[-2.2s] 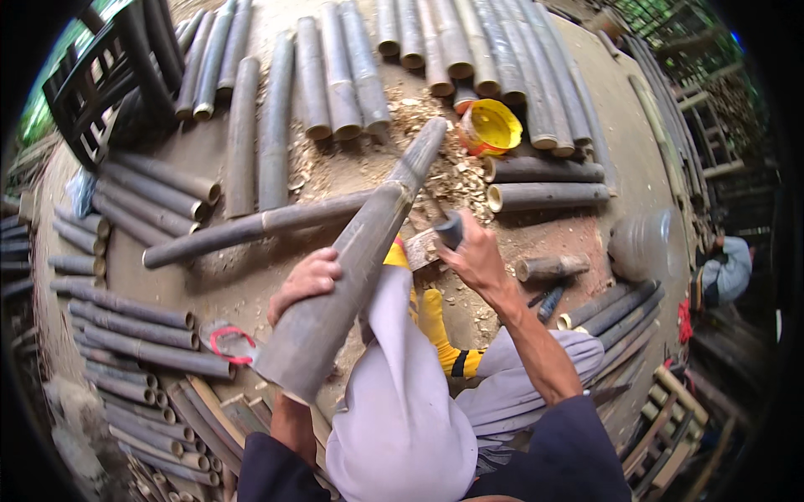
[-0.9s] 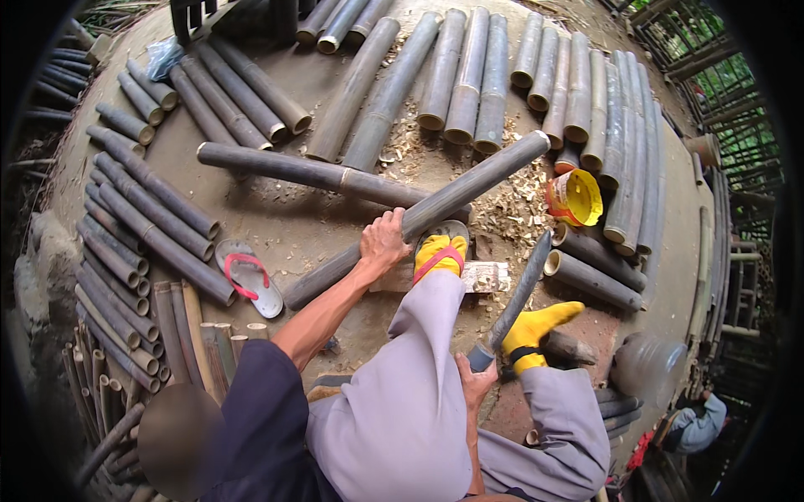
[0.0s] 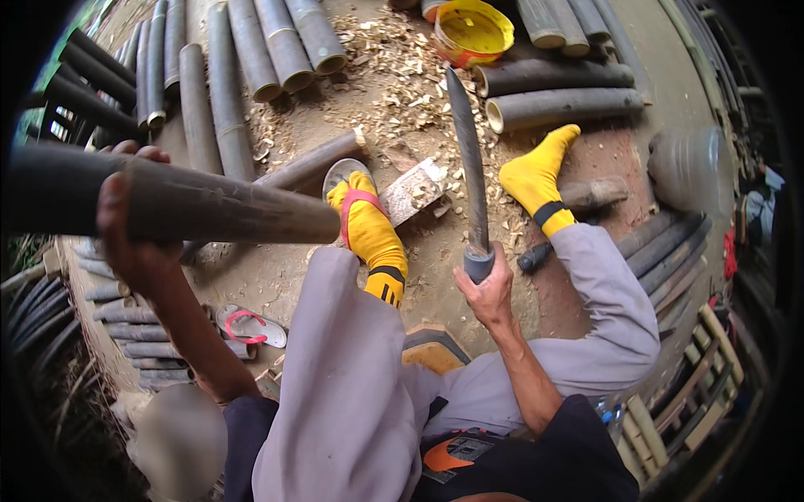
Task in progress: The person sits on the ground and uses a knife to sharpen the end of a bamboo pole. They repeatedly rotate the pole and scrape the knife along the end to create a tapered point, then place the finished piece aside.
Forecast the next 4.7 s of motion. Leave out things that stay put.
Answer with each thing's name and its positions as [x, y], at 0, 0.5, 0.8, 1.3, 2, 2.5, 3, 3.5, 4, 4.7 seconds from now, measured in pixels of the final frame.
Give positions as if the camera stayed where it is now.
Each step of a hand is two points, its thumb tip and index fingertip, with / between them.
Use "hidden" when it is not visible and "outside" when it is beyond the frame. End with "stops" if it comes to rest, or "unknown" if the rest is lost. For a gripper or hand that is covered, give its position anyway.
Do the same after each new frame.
long knife with dark handle: [471, 176] [430, 169] [448, 130] [463, 133] [415, 169] [417, 162] [425, 148] [426, 131] [450, 121] [409, 175]
long dark bamboo pole: [170, 201] [263, 178] [241, 201] [257, 191] [265, 186] [269, 200] [250, 194] [254, 200] [279, 190] [282, 191]
left hand: [120, 185]/[130, 147] [232, 178]/[220, 140] [189, 186]/[201, 160] [205, 173]/[210, 143] [220, 196]/[194, 137] [224, 219]/[194, 148] [188, 185]/[179, 151] [192, 213]/[168, 152] [213, 205]/[179, 137] [218, 212]/[183, 122]
right hand: [458, 269]/[476, 254] [445, 248]/[462, 227] [445, 222]/[467, 202] [445, 221]/[462, 212] [443, 235]/[450, 223] [450, 230]/[456, 214] [447, 228]/[456, 209] [444, 218]/[454, 201] [443, 212]/[459, 195] [443, 231]/[445, 213]

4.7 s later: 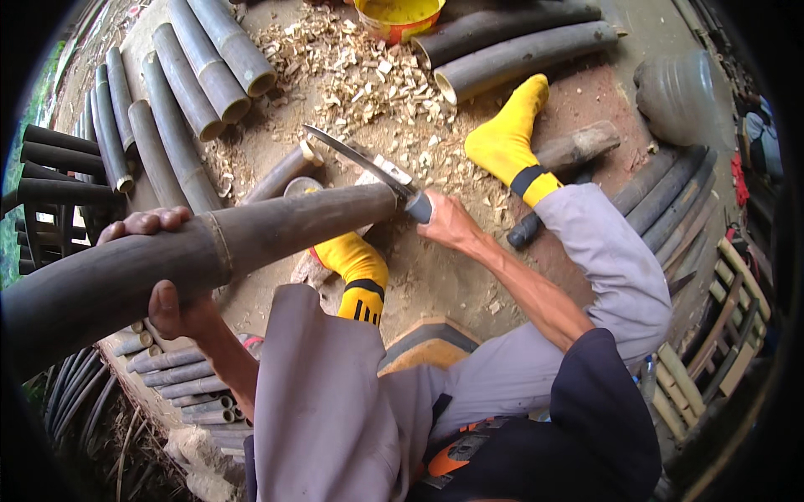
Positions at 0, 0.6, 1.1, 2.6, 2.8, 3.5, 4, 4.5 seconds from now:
long knife with dark handle: [371, 166] [365, 134] [370, 105] [399, 101] [365, 159] [397, 181] [400, 165] [371, 152]
left hand: [162, 293]/[112, 221] [114, 283]/[97, 236] [130, 319]/[87, 250] [123, 348]/[79, 268] [129, 344]/[78, 262] [131, 357]/[87, 261] [104, 329]/[80, 276] [110, 329]/[79, 269]
right hand: [420, 215]/[418, 195] [417, 207]/[422, 186] [409, 201]/[416, 177] [411, 203]/[417, 183] [420, 212]/[419, 194] stops

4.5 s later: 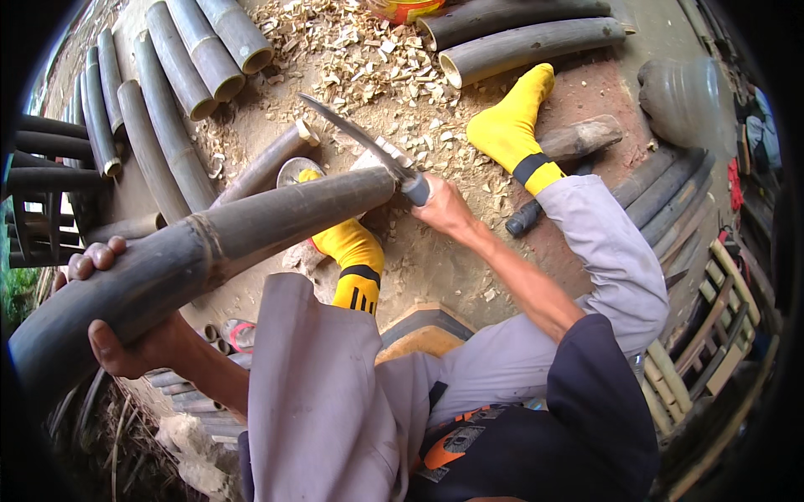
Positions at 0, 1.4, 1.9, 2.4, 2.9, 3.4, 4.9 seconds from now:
long knife with dark handle: [368, 143] [369, 145] [373, 157] [369, 149] [371, 158] [378, 152] [382, 106]
long dark bamboo pole: [205, 248] [214, 267] [224, 272] [204, 264] [212, 279] [179, 252] [212, 340]
left hand: [100, 336]/[66, 271] [108, 374]/[68, 308] [121, 399]/[59, 316] [82, 359]/[65, 294] [103, 391]/[71, 330] [204, 300]/[196, 245] [271, 298]/[279, 295]
right hand: [412, 203]/[414, 186] [420, 209]/[422, 191] [424, 211]/[422, 191] [425, 211]/[420, 188] [422, 219]/[425, 198] [419, 219]/[428, 197] [450, 158]/[461, 142]

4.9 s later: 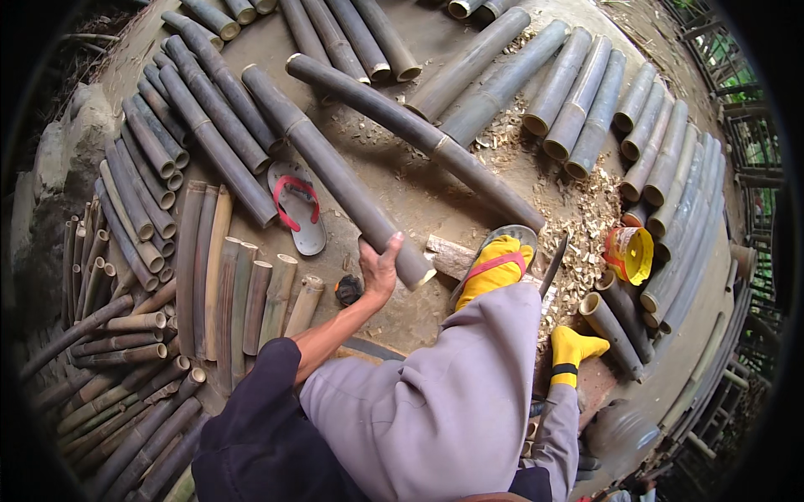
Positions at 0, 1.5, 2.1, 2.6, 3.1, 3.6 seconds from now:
long knife with dark handle: [553, 267] [551, 281] [545, 278] [543, 278] [537, 287] [537, 286]
long dark bamboo pole: [333, 173] [368, 164] stops
long dark bamboo pole with notched tip: [421, 133] [363, 126] [358, 120] stops
short brown bamboo tube: [384, 33] [384, 33] [384, 33] [384, 33] [379, 17] [385, 44]
left hand: [401, 236]/[381, 231] [369, 136]/[390, 124] [391, 130]/[394, 121] [410, 111]/[404, 101] [405, 77]/[403, 57] [405, 129]/[388, 112]
right hand: [536, 327]/[547, 328] [544, 325]/[556, 328] [539, 322]/[552, 326] [522, 321]/[536, 325] [490, 322]/[504, 326] [488, 327]/[503, 327]

